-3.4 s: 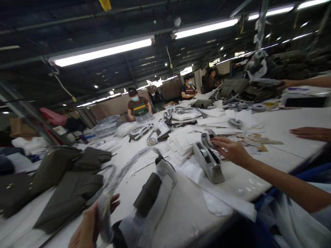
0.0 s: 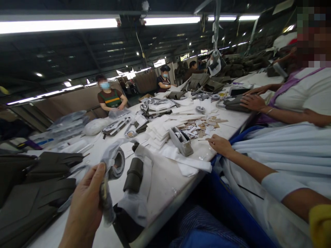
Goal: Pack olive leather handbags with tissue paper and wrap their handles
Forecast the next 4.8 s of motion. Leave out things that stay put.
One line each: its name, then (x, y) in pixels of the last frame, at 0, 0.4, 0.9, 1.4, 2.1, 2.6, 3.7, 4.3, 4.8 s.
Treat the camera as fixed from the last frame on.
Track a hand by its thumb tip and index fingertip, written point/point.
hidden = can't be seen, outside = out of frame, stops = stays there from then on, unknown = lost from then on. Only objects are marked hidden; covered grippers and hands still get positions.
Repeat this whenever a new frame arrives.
olive handbag with wrapped handle and coiled strap: (131, 186) (130, 188) (126, 199) (126, 198) (123, 200) (123, 204) (124, 205) (124, 204) (123, 208)
small white paper strip: (204, 140) (199, 140) (133, 161) (131, 155) (126, 163) (119, 166) (117, 166) (115, 168) (113, 171)
left hand: (107, 164)/(109, 165) (109, 164)/(111, 166) (116, 165)/(121, 165) (121, 170)/(121, 164) (120, 170)/(119, 161) (120, 168)/(105, 157) (119, 170)/(118, 163) (116, 172)/(117, 170) (103, 172)/(110, 189)
right hand: (210, 142)/(206, 141) (203, 141)/(202, 141) (134, 167)/(136, 168) (124, 165)/(128, 163) (131, 172)/(125, 167) (121, 167)/(121, 166) (124, 170)/(123, 168) (121, 169)/(126, 174) (117, 171)/(128, 173)

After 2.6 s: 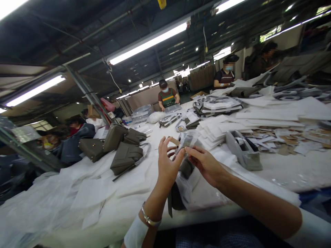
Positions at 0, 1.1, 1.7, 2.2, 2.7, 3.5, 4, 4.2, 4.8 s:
olive handbag with wrapped handle and coiled strap: (183, 176) (184, 177) (184, 176) (184, 178) (186, 177) (199, 155) (188, 175) (190, 175) (187, 170)
left hand: (182, 150)/(172, 138) (183, 150)/(181, 146) (180, 151)/(180, 151) (174, 147)/(175, 161) (182, 154)/(185, 152) (185, 156)/(178, 144) (182, 155)/(180, 148) (185, 153)/(182, 147) (181, 153)/(174, 146)
right hand: (186, 149)/(184, 148) (189, 151)/(185, 151) (185, 150)/(186, 156) (183, 150)/(188, 156) (184, 150)/(189, 157) (184, 150)/(187, 155) (187, 152)/(185, 154) (188, 153)/(185, 155) (250, 146)/(250, 151)

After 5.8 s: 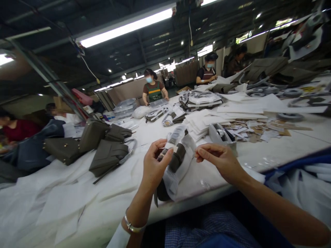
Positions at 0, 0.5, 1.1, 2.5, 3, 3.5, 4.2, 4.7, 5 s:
olive handbag with wrapped handle and coiled strap: (173, 167) (172, 171) (177, 170) hidden hidden (168, 155) stops
small white paper strip: (170, 147) (170, 147) (174, 150) hidden hidden (174, 138) hidden hidden hidden
brown hang tag with string: hidden hidden hidden hidden hidden (258, 131) (206, 136) (200, 148) (206, 144)
left hand: (171, 150)/(165, 142) (171, 152)/(167, 143) (176, 152)/(171, 146) unknown
right hand: (197, 151)/(195, 153) (174, 150)/(177, 157) (179, 154)/(177, 147) (264, 136)/(262, 135) unknown

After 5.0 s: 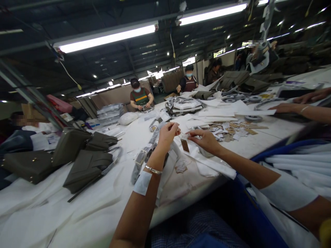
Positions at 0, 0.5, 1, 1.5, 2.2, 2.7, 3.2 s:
olive handbag with wrapped handle and coiled strap: (149, 158) (149, 158) (149, 158) (149, 158) (149, 158) (149, 158) (149, 183)
brown hang tag with string: (185, 145) (182, 155) (172, 167) (148, 169) (142, 170) (136, 171) (136, 173)
left hand: (179, 123)/(180, 127) (182, 125)/(181, 130) (135, 147)/(135, 146) (146, 169)/(146, 169) (118, 173)/(122, 169) (127, 173)/(129, 165) (134, 177)/(133, 166)
right hand: (188, 138)/(186, 134) (189, 147)/(182, 134) (166, 159)/(166, 163) (147, 164)/(146, 168) (148, 176)/(143, 167) (137, 171)/(135, 171) (135, 169)/(139, 171)

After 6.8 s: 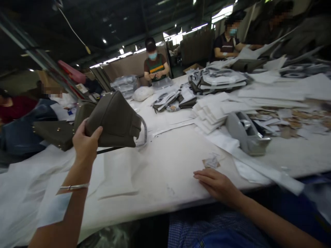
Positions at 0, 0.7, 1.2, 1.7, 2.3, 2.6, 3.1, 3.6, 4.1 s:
olive handbag with gold clasp: (114, 123) (200, 173) (196, 183) (191, 179) (186, 172) (186, 176) (185, 172) (186, 175) (181, 174)
white tissue paper sheet: hidden (160, 168) (216, 205) (117, 158) (105, 190) stops
left hand: (103, 127)/(90, 119) (181, 213)/(184, 203) (231, 221)/(193, 165) (120, 155)/(121, 155) (183, 206)/(181, 176) (181, 214)/(175, 186) (173, 193)/(183, 184) (193, 213)/(193, 189) (194, 204)/(190, 185)
right hand: (203, 181)/(194, 176) (235, 162)/(229, 161) (212, 203)/(195, 170) (207, 188)/(197, 179) (213, 183)/(197, 171) (212, 195)/(196, 178) (208, 178)/(192, 176) (210, 204)/(195, 185) (148, 170)/(135, 163)

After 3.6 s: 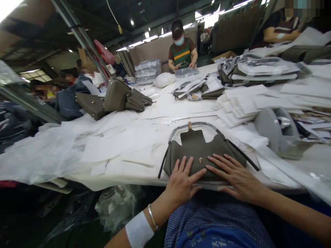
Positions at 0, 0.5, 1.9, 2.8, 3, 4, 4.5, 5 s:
white tissue paper sheet: (139, 141) (135, 145) (216, 154) (191, 159) (192, 159) (216, 154) (214, 154) (209, 148)
left hand: (202, 189)/(207, 169) (204, 182)/(204, 165) (200, 180)/(204, 164) (200, 180)/(201, 169) (200, 180)/(202, 170) (203, 162)/(203, 151) (200, 163)/(199, 149) (202, 165)/(201, 155)
right hand: (220, 187)/(208, 167) (164, 146)/(154, 138) (207, 159)/(203, 157) (201, 161)/(193, 152) (204, 170)/(191, 156) (206, 167)/(193, 153) (210, 167)/(202, 160) (210, 165)/(201, 160)

